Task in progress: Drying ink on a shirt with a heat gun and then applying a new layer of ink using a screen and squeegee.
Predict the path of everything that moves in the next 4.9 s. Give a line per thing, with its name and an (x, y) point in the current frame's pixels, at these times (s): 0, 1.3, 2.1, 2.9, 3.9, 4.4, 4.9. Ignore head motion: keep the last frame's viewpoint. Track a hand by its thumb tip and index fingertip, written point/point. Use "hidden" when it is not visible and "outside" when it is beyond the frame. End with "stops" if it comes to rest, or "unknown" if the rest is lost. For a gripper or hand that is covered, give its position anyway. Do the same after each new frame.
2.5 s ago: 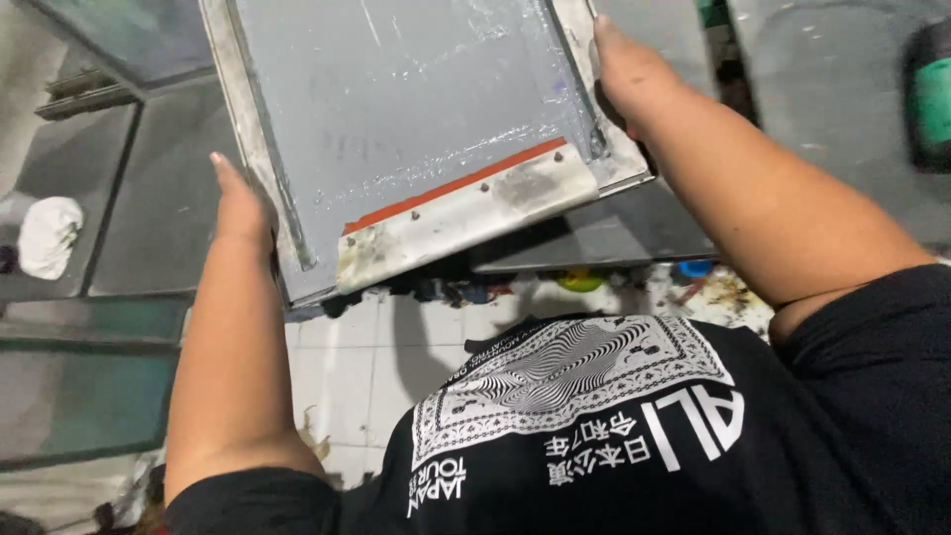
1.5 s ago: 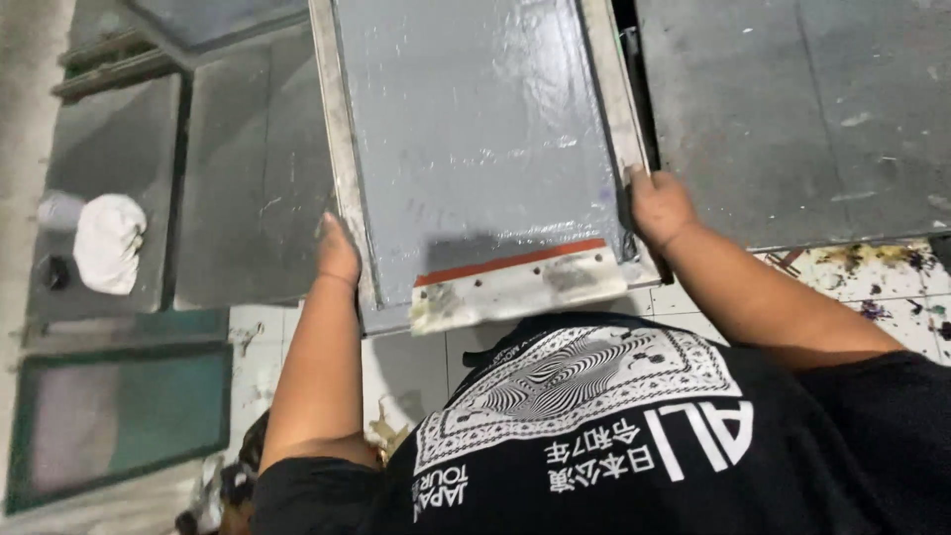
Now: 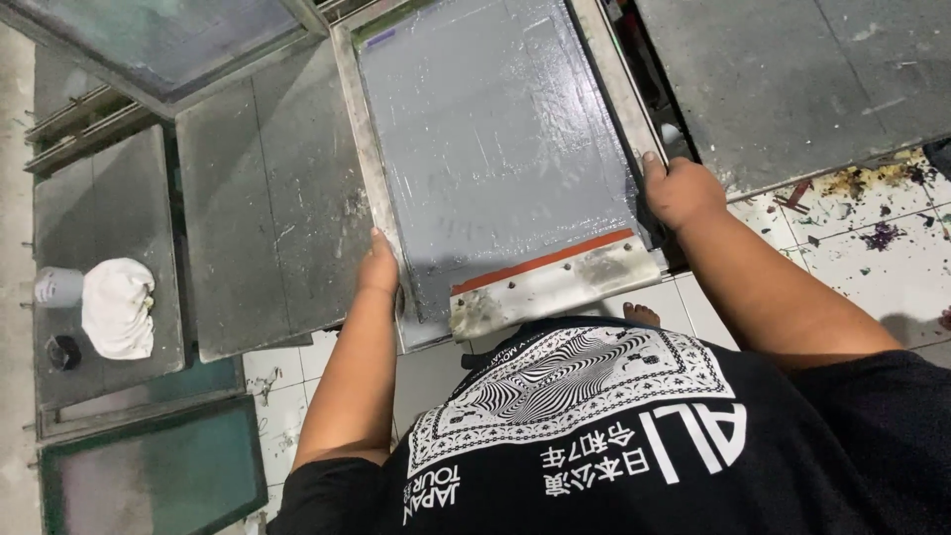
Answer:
right hand: (648, 155)/(668, 171) (660, 158)/(670, 179) (662, 172)/(677, 192) (667, 174)/(679, 195) (662, 160)/(673, 180) (666, 167)/(675, 182) (659, 171)/(672, 185)

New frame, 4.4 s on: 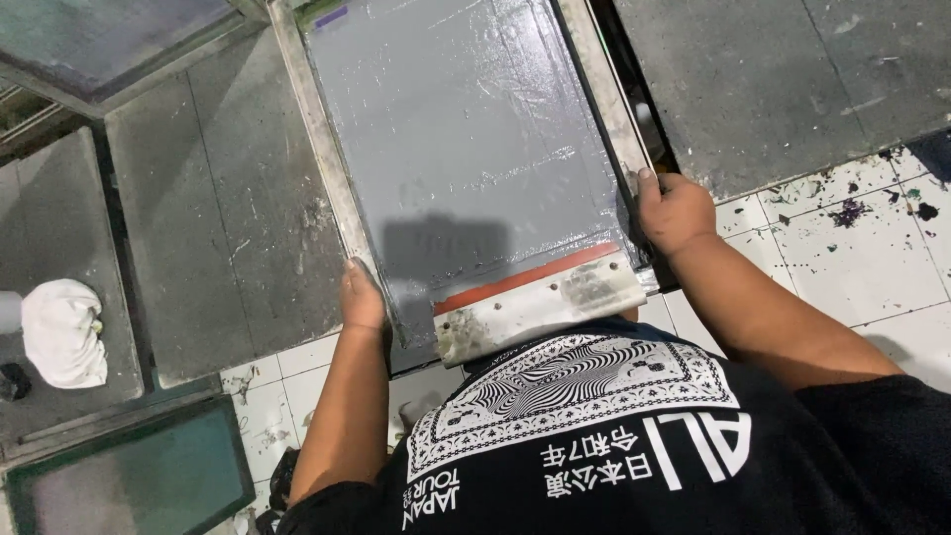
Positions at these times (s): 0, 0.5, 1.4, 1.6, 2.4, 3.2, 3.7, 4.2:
right hand: (645, 172)/(654, 184) (638, 176)/(651, 187) (635, 179)/(653, 198) (632, 172)/(650, 193) (634, 159)/(649, 184) (645, 151)/(652, 177) (654, 152)/(651, 183) (641, 149)/(645, 173)

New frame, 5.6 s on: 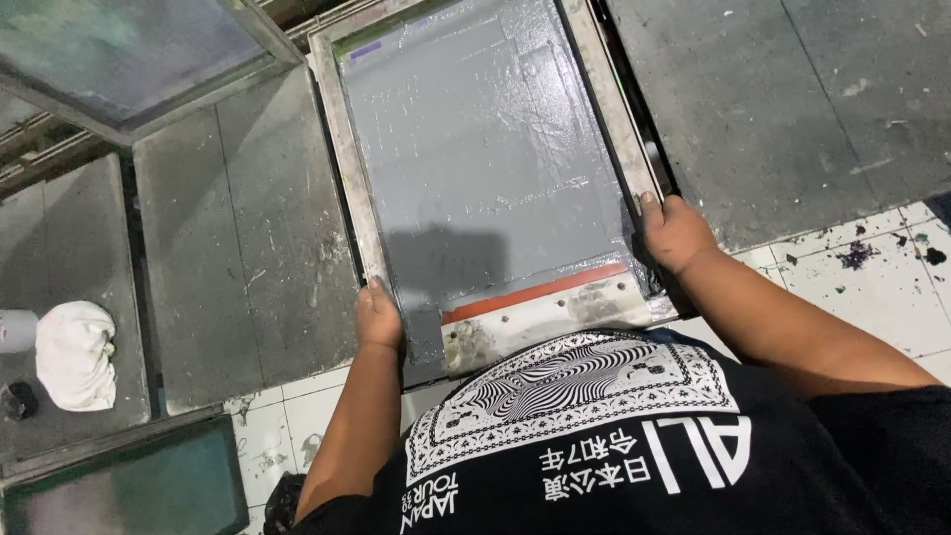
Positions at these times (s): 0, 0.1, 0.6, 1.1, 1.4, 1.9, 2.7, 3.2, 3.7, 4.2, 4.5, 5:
metal-framed gray printing screen: (481, 172) (480, 173) (480, 175) (474, 165) (479, 184) (478, 191) (479, 198) (480, 197) (481, 192) (477, 180) stops
left hand: (367, 279)/(371, 290) (366, 281)/(373, 290) (365, 281)/(371, 291) (358, 286)/(366, 293) (358, 295)/(366, 304) (370, 304)/(377, 315) (369, 305)/(382, 322) (370, 298)/(382, 317) (369, 300)/(378, 312) (375, 295)/(381, 310) stops
right hand: (646, 193)/(659, 218) (647, 195)/(658, 218) (662, 192)/(662, 218) (673, 188)/(665, 219) (667, 210)/(663, 240) (662, 217)/(662, 241) (653, 223)/(661, 244) (652, 228)/(662, 249) (653, 223)/(663, 245) (643, 210)/(659, 234) (639, 206)/(657, 232) (647, 202)/(659, 226)

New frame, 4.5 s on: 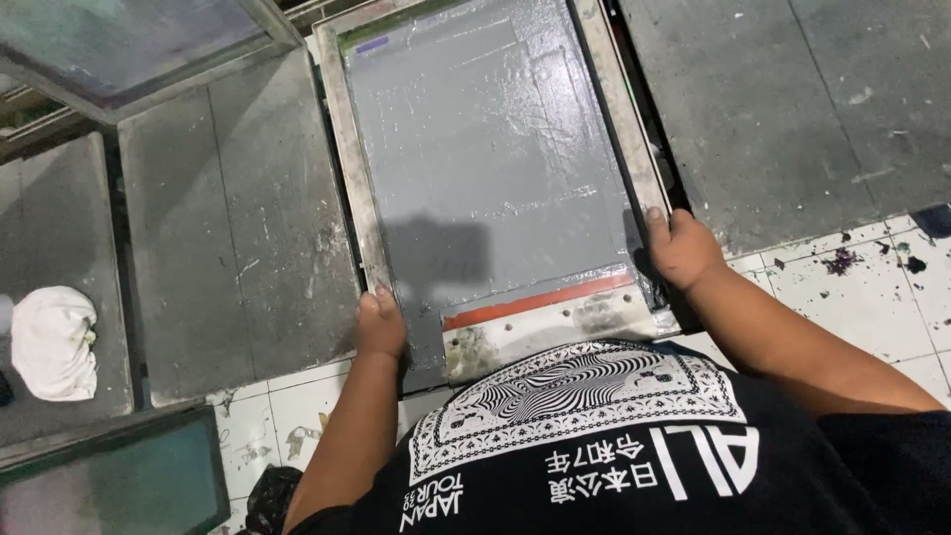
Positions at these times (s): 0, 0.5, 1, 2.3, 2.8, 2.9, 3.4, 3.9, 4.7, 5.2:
metal-framed gray printing screen: (484, 174) (484, 172) (488, 172) (480, 195) (486, 190) stops
metal squeegee with red blade: (545, 325) (545, 325) (545, 325) (545, 325) (507, 309) (503, 305) (478, 235) (479, 246) (473, 234) (478, 267)
left hand: (377, 288)/(383, 306) (378, 287)/(384, 305) (379, 290)/(386, 305) (396, 257)/(365, 267) (450, 358)/(445, 329) (449, 352)/(444, 321) (434, 259)/(432, 249) (435, 270)/(438, 250) (419, 253)/(422, 249) (420, 298)/(418, 288)
right hand: (648, 208)/(662, 235) (655, 205)/(664, 229) (663, 203)/(665, 229) (602, 199)/(613, 184) (586, 328)/(567, 289) (583, 320)/(562, 283) (518, 230)/(521, 216) (522, 237)/(517, 228) (519, 235)/(513, 214) (533, 260)/(536, 246)

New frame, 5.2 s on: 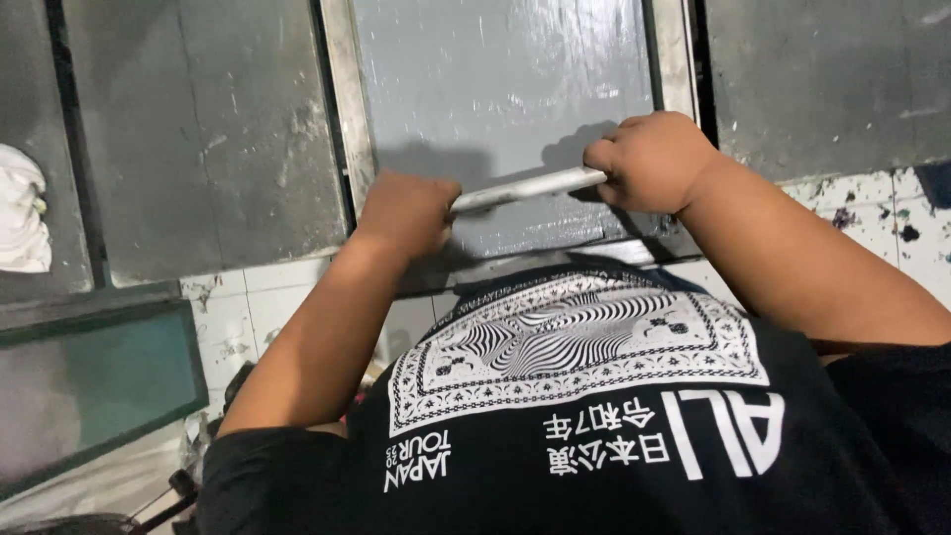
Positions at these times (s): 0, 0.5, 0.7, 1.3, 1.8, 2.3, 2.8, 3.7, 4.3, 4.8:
metal squeegee with red blade: (528, 190) outside outside outside outside outside (582, 57) (630, 238) (637, 242) (612, 191)
left hand: (443, 223)/(441, 209) (481, 29)/(483, 10) outside outside outside outside (488, 90)/(492, 76) (525, 283)/(530, 269) (539, 291)/(550, 270) (541, 233)/(544, 223)
right hand: (603, 189)/(614, 170) outside outside outside outside outside (748, 49)/(742, 46) (812, 280)/(789, 255) (807, 272)/(798, 254) (765, 195)/(753, 156)

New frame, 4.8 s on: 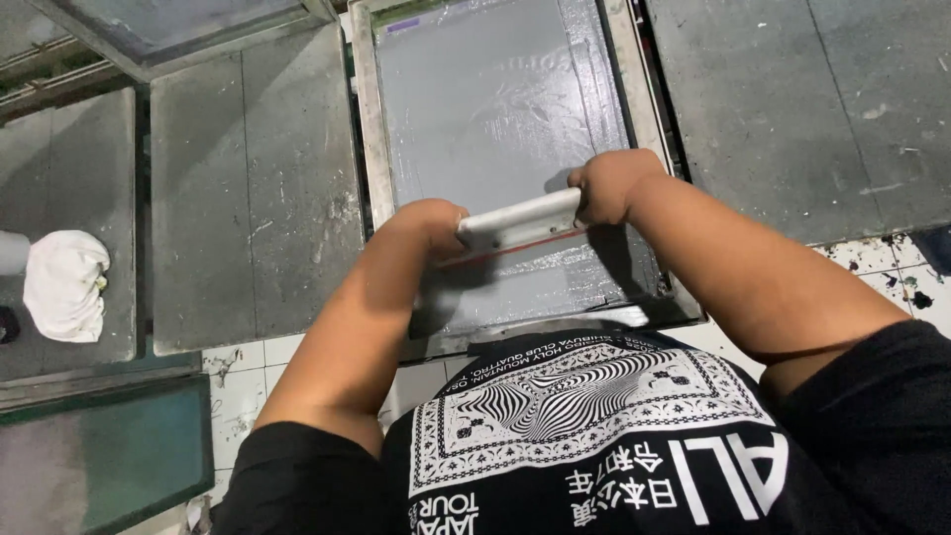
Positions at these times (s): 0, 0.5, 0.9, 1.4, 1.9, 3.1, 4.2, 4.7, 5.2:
metal squeegee with red blade: (517, 227) (503, 165) (488, 83) (496, 138) (520, 212) (513, 192) (504, 163) (528, 253) (528, 263)
left hand: (461, 248)/(467, 244) (449, 186)/(454, 172) (420, 102)/(422, 99) (443, 149)/(442, 144) (451, 235)/(458, 228) (450, 212)/(453, 198) (439, 174)/(445, 175) (457, 285)/(461, 269) (453, 281)/(469, 252)
right hand: (581, 219)/(580, 200) (559, 156)/(567, 143) (531, 90)/(558, 65) (557, 143)/(559, 138) (585, 220)/(581, 207) (574, 176)/(565, 165) (571, 167)/(565, 159) (609, 248)/(589, 235) (586, 259)/(579, 242)

